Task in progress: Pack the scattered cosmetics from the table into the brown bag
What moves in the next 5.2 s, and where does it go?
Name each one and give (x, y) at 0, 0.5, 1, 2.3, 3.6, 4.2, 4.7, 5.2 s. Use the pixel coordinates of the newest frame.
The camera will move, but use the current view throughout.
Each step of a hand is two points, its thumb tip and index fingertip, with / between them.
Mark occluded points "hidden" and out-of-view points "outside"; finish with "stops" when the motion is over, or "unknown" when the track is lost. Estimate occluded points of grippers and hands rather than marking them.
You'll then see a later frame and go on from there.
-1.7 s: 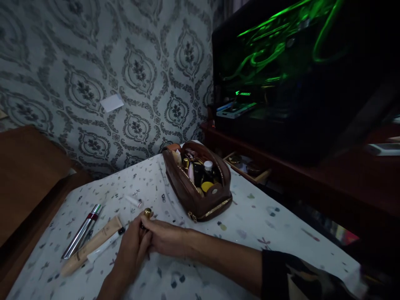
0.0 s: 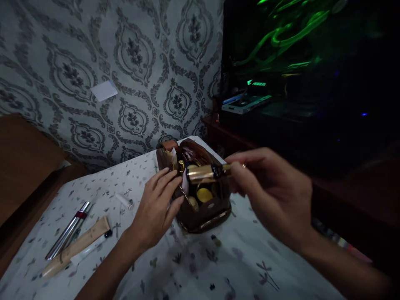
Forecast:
small gold bottle with black collar: (206, 173) (178, 168) (174, 165) (180, 165) (180, 165) (180, 165) hidden hidden
slim white tube with black cap: (91, 247) (91, 247) (91, 247) (91, 247) (152, 236) (148, 237) (144, 222) (148, 227)
left hand: (179, 196)/(182, 179) (175, 199)/(182, 186) (177, 202)/(183, 188) (132, 222)/(130, 207) (145, 247)/(146, 245) (144, 244)/(144, 249) (136, 232)/(133, 231) (139, 251)/(138, 230)
right hand: (229, 166)/(224, 165) (175, 161)/(176, 166) (173, 164)/(172, 165) unknown

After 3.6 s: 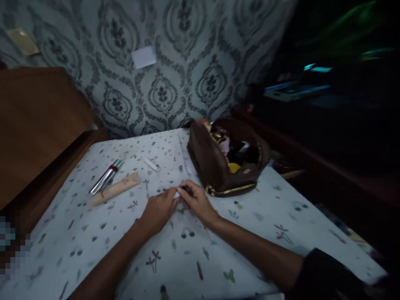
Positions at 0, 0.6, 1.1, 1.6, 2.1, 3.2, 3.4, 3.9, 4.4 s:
slim white tube with black cap: (177, 194) (174, 195) (170, 183) (174, 187) (170, 192) stops
short white tube: (151, 165) (151, 165) (151, 165) (151, 165) (151, 165) (151, 165) (151, 165) (132, 156) (132, 160)
beige cosmetic tube: (116, 189) (116, 189) (116, 189) (116, 189) (116, 189) (86, 173) (85, 177) (95, 174) (95, 174)
silver tubes with red band: (106, 177) (106, 177) (106, 177) (106, 177) (106, 177) (88, 162) (91, 165) stops
left hand: (176, 199)/(175, 198) (174, 196)/(173, 201) (166, 187)/(162, 187) (170, 200)/(168, 186) (152, 194)/(150, 188) (108, 165)/(106, 157) (119, 164)/(116, 155) (133, 159)/(133, 158) (129, 158)/(130, 159)
right hand: (175, 187)/(177, 192) (179, 183)/(183, 189) (177, 187)/(178, 181) unknown

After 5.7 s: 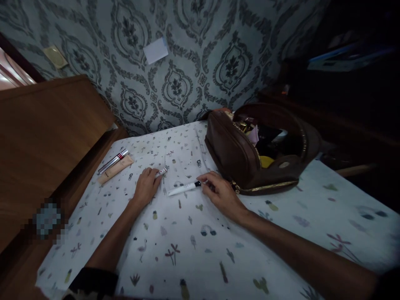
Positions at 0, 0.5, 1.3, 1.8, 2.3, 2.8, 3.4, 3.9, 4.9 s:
slim white tube with black cap: (184, 188) (185, 188) (193, 185) (199, 182) stops
short white tube: (161, 172) (163, 176) (192, 190) (200, 179) (256, 159) (296, 88) (252, 110) (242, 115) (248, 101)
left hand: (160, 175)/(160, 173) (163, 180)/(161, 180) (188, 174)/(181, 188) (197, 143)/(188, 162) (218, 135)/(211, 146) (196, 159)/(194, 165) (199, 169)/(199, 182) (199, 168)/(199, 183) (200, 171)/(199, 184)
right hand: (203, 184)/(197, 182) (204, 185)/(198, 184) (198, 193)/(195, 191) (205, 199)/(207, 191) (285, 180)/(279, 174) (305, 103)/(303, 106) (261, 112)/(253, 114) (249, 114)/(247, 120) (254, 121)/(243, 129)

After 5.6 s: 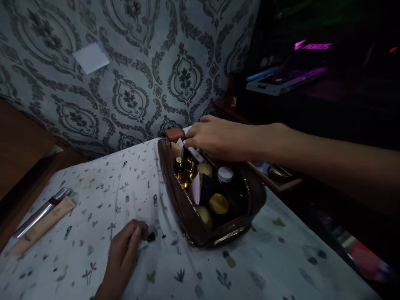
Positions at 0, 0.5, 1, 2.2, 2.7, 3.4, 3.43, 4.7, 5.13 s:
slim white tube with black cap: (143, 243) (143, 243) (135, 245) (125, 230) (120, 256) (120, 272) (121, 273) (125, 266) (138, 280)
short white tube: (195, 153) (187, 154) (187, 154) hidden hidden hidden hidden hidden hidden
left hand: (140, 226)/(145, 239) (117, 217)/(127, 221) (136, 245)/(139, 239) (131, 241)/(128, 216) (124, 249)/(128, 244) (138, 262)/(131, 248) (138, 262)/(131, 248) (137, 257)/(131, 251) (146, 275)/(139, 272)

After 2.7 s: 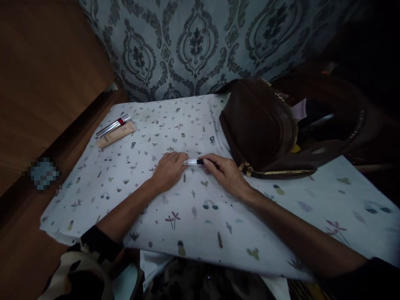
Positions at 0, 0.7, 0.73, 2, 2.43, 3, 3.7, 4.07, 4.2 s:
slim white tube with black cap: (190, 162) (191, 170) (192, 170) (196, 166) (207, 175) (204, 173) (201, 170) stops
left hand: (187, 162)/(187, 162) (198, 172)/(187, 167) (199, 172)/(187, 167) (196, 171)/(187, 169) (207, 180)/(196, 180) (206, 175)/(196, 182) (201, 174)/(195, 177) stops
right hand: (203, 161)/(197, 162) (197, 171)/(195, 171) (197, 170)/(196, 171) (206, 157)/(203, 165) (216, 153)/(210, 158) (217, 156)/(213, 147) (212, 156)/(209, 150) (210, 159)/(208, 149) (212, 156)/(208, 151)

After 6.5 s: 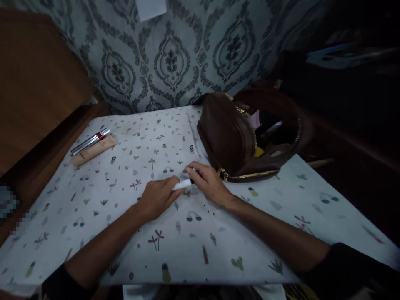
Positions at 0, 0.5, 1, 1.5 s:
slim white tube with black cap: (182, 184) (182, 183) (185, 183) (197, 182)
left hand: (182, 188)/(177, 187) (182, 186)/(182, 187) (180, 186)/(183, 182) (188, 176)/(194, 172)
right hand: (185, 167)/(186, 176) (187, 169)/(184, 171) (191, 173)/(187, 177) (200, 189)/(191, 180)

